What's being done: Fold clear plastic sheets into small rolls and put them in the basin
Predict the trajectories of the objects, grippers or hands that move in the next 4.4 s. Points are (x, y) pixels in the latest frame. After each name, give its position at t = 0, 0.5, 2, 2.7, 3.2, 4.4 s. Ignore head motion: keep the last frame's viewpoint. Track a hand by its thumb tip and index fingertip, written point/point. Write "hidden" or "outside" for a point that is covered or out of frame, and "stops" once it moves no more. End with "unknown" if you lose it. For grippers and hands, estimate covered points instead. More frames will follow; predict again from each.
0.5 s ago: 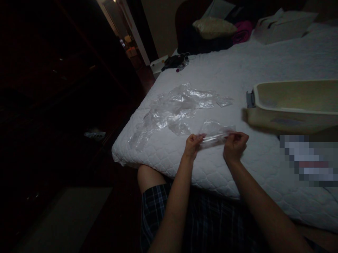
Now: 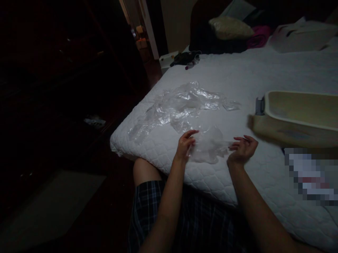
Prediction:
clear plastic sheet: (210, 145) (209, 153) (216, 156) (221, 153) (219, 156) (225, 152)
left hand: (196, 137)/(196, 132) (211, 141)/(212, 143) (204, 133)/(203, 131) (211, 146)/(210, 135) stops
right hand: (238, 141)/(243, 137) (215, 144)/(213, 139) (226, 134)/(228, 130) (244, 140)/(241, 139) (233, 143)/(236, 142) (258, 140)/(263, 141)

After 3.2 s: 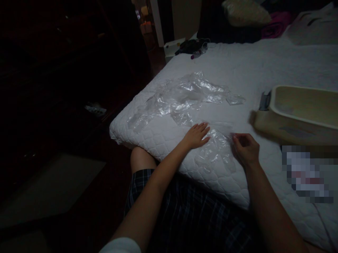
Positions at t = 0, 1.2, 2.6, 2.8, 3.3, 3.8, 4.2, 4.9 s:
clear plastic sheet: (216, 149) (222, 146) (218, 146) (219, 147) (215, 145) (217, 143) (217, 143) (215, 139)
left hand: (209, 139)/(210, 129) (210, 141)/(209, 129) (205, 145)/(203, 130) (205, 146)/(204, 130) (199, 145)/(204, 138) (197, 142)/(203, 135) (196, 140)/(199, 139) (194, 149)/(197, 144)
right hand: (232, 137)/(235, 136) (257, 136)/(263, 137) unknown

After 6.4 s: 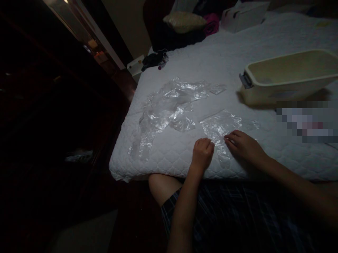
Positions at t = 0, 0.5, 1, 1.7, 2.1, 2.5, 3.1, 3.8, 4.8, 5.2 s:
left hand: (214, 146)/(213, 145) (215, 151)/(216, 149) (216, 151)/(216, 149) (216, 150)/(219, 145) (215, 151)/(216, 148) (214, 150)/(218, 144) (223, 154)/(226, 149) (223, 154)/(225, 149) (223, 154)/(226, 150) (224, 154)/(227, 150)
right hand: (226, 140)/(224, 140) (229, 151)/(221, 149) (225, 145)/(221, 140) (223, 140)/(219, 139) (223, 140)/(216, 138) (223, 138)/(217, 136) (246, 151)/(233, 148) (240, 153)/(232, 151) (231, 142)/(230, 139) (229, 140)/(229, 140)

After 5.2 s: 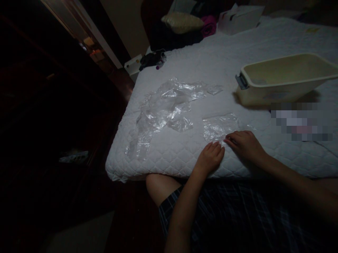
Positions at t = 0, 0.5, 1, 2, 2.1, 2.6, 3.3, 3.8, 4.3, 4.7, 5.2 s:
left hand: (221, 154)/(224, 149) (221, 154)/(223, 150) (220, 154)/(222, 150) (231, 157)/(233, 149) (231, 157)/(233, 149) (230, 157)/(233, 150) (230, 157)/(232, 148) (230, 157)/(231, 147) (230, 157)/(232, 147) (233, 157)/(234, 148) (234, 157)/(233, 147)
right hand: (226, 140)/(226, 140) (225, 143)/(218, 139) (230, 142)/(222, 137) (248, 148)/(239, 144) (246, 147)/(239, 144) (236, 141)/(234, 136) (235, 143)/(227, 138) (236, 147)/(228, 144) (260, 137)/(257, 131) (255, 136)/(259, 137) (243, 124)/(240, 131)

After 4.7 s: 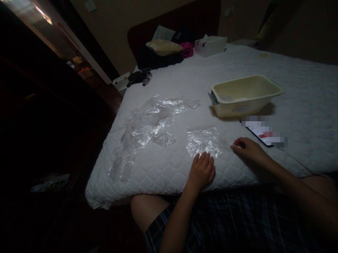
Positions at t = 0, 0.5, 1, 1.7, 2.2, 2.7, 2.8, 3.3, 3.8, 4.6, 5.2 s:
left hand: (214, 168)/(213, 158) (214, 168)/(213, 158) (214, 169)/(213, 158) (189, 159)/(190, 153) (183, 137)/(182, 133) (184, 138)/(184, 135) (184, 138)/(184, 135) (183, 139)/(187, 138) (184, 138)/(186, 138) (200, 145)/(201, 141) (224, 155)/(217, 148)
right hand: (230, 146)/(234, 146) (217, 137)/(217, 142) (214, 143)/(212, 141) (218, 137)/(218, 135) (210, 126)/(209, 124) (210, 129)/(208, 128) (210, 129)/(209, 128) (213, 130)/(210, 130) (215, 129)/(212, 129) (229, 133)/(229, 139) (228, 133)/(221, 136)

